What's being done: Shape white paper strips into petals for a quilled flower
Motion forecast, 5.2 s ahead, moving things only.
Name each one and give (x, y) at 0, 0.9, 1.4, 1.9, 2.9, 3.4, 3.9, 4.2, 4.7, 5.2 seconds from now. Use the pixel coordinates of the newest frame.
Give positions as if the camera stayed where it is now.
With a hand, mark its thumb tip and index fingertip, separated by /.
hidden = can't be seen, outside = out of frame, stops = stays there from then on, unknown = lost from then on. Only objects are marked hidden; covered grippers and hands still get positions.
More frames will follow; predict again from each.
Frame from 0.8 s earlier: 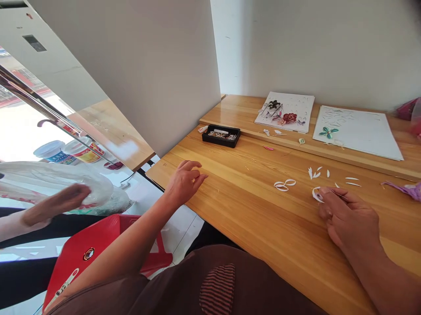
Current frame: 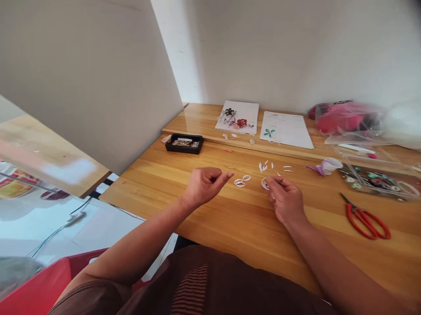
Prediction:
curved white paper strip: (265, 184) (265, 184) (265, 184) (262, 184) (261, 175) (263, 182) (259, 176) (257, 174) (258, 177) (264, 186)
left hand: (233, 177)/(229, 183) (262, 174)/(263, 181) (265, 180)/(261, 180) (264, 180)/(259, 182) (258, 174)/(254, 177) (263, 179)/(258, 183) (258, 175)/(254, 178) (256, 174)/(252, 177) (258, 178)/(253, 179) (266, 186)/(259, 187)
right hand: (266, 178)/(269, 180) (267, 178)/(269, 183) (267, 177)/(268, 183) (265, 178)/(266, 184) (259, 183)/(258, 186) (263, 181)/(263, 182) (257, 182)/(257, 186) (257, 186)/(255, 188) (258, 189)/(255, 188) (268, 177)/(269, 182)

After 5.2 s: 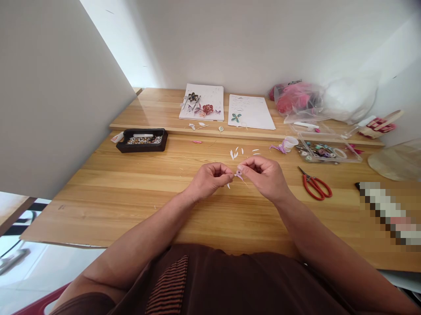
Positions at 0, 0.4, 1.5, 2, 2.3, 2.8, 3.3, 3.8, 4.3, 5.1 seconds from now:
curved white paper strip: (236, 176) (230, 167) (230, 165) (225, 162) (232, 169) (226, 160) (228, 166) (230, 166) (224, 161) (226, 160)
left hand: (237, 176)/(231, 178) (232, 167)/(226, 170) (230, 165)/(225, 168) (226, 162)/(221, 165) (232, 169)/(226, 171) (224, 160)/(220, 164) (229, 166)/(223, 169) (229, 164)/(225, 168) (224, 161)/(220, 164) (224, 160)/(221, 164)
right hand: (238, 166)/(239, 171) (229, 173)/(232, 177) (229, 164)/(232, 167) (229, 173)/(228, 177) (235, 159)/(236, 163) (224, 168)/(229, 174) (235, 165)/(235, 169) (228, 164)/(233, 169) (227, 174)/(228, 179) (224, 172)/(228, 177)

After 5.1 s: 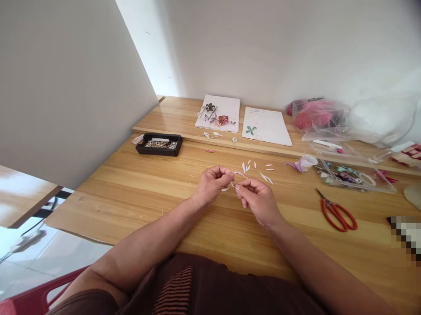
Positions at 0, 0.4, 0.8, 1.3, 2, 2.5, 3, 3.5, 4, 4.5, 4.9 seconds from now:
curved white paper strip: (237, 173) (238, 179) (243, 186) (236, 173) (241, 177) (238, 176) (244, 185) (242, 182) (235, 172) (237, 175) (244, 186)
left hand: (237, 174)/(232, 177) (239, 179)/(234, 181) (244, 186)/(238, 187) (235, 172)/(230, 176) (240, 177)/(235, 180) (239, 176)/(232, 179) (245, 185)/(238, 188) (243, 182)/(237, 185) (235, 172)/(230, 176) (236, 176)/(231, 178) (242, 185)/(237, 186)
right hand: (235, 185)/(238, 191) (241, 188)/(241, 190) (242, 179)/(245, 183) (237, 189)/(237, 193) (239, 182)/(245, 189) (242, 188)/(241, 190) (241, 180)/(243, 183) (240, 180)/(243, 185) (234, 188)/(236, 193) (239, 189)/(239, 193) (250, 179)/(249, 181)

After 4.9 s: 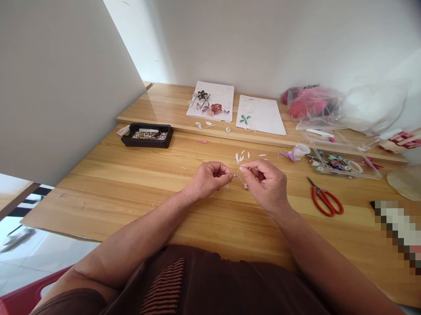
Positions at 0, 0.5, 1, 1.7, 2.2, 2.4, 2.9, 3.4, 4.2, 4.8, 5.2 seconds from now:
curved white paper strip: (237, 177) (232, 168) (234, 175) (229, 161) (238, 180) (235, 173) (229, 167) (234, 170) (238, 177) (233, 171) (238, 176)
small purple thread bundle: (246, 186) hidden hidden hidden (241, 191) (242, 192) (241, 193) stops
left hand: (235, 176)/(230, 177) (233, 167)/(227, 171) (236, 175)/(229, 177) (229, 161)/(223, 166) (238, 181)/(232, 181) (236, 173)/(231, 176) (231, 167)/(225, 170) (235, 171)/(229, 174) (238, 177)/(231, 179) (232, 171)/(226, 173) (238, 176)/(231, 179)
right hand: (244, 170)/(242, 171) (231, 173)/(233, 179) (238, 176)/(237, 178) (228, 179)/(228, 182) (241, 170)/(241, 172) (234, 171)/(236, 175) (234, 179)/(232, 181) (234, 172)/(235, 176) (236, 170)/(237, 174) (236, 177)/(236, 181) (239, 168)/(240, 173)

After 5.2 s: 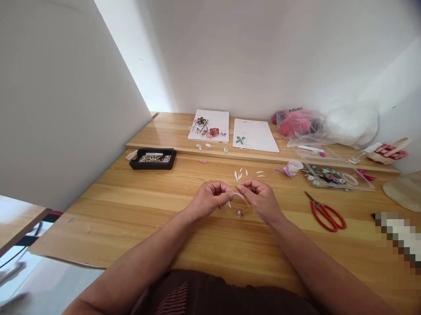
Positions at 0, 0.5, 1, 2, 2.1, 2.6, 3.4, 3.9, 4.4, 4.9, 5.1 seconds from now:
curved white paper strip: (237, 194) (229, 186) (234, 192) (235, 192) (232, 186) (232, 191) (226, 183) (238, 198) (227, 184) (231, 187) (233, 190)
left hand: (236, 194)/(230, 197) (230, 186)/(224, 189) (235, 192)/(229, 195) (235, 192)/(230, 195) (232, 187)/(226, 190) (232, 191)/(227, 193) (227, 183)/(222, 187) (238, 198)/(232, 199) (228, 182)/(223, 186) (231, 187)/(225, 191) (233, 191)/(227, 193)
right hand: (237, 187)/(239, 191) (232, 197)/(232, 201) (232, 190)/(235, 194) (233, 189)/(236, 193) (230, 192)/(234, 196) (237, 193)/(236, 195) (228, 198)/(230, 203) (235, 190)/(237, 193) (230, 196)/(232, 201) (239, 190)/(238, 193) (240, 187)/(240, 190)

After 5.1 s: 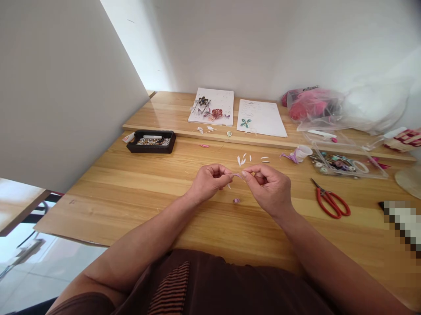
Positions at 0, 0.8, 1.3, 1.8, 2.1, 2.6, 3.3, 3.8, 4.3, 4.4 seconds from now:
curved white paper strip: (236, 175) (232, 168) (233, 172) (238, 180) (238, 179) (230, 168) (230, 167) (241, 184) (230, 167) (230, 169)
left hand: (237, 176)/(230, 178) (232, 168)/(227, 172) (234, 171)/(228, 175) (238, 180)/(232, 182) (239, 179)/(233, 182) (232, 170)/(226, 172) (232, 169)/(225, 171) (239, 184)/(234, 185) (230, 168)/(225, 171) (229, 169)/(225, 172)
right hand: (245, 172)/(244, 175) (232, 178)/(236, 184) (241, 177)/(239, 178) (241, 172)/(240, 176) (238, 173)/(239, 176) (229, 184)/(231, 188) (229, 183)/(233, 189) (241, 174)/(243, 179) (229, 183)/(233, 190) (232, 183)/(235, 190)

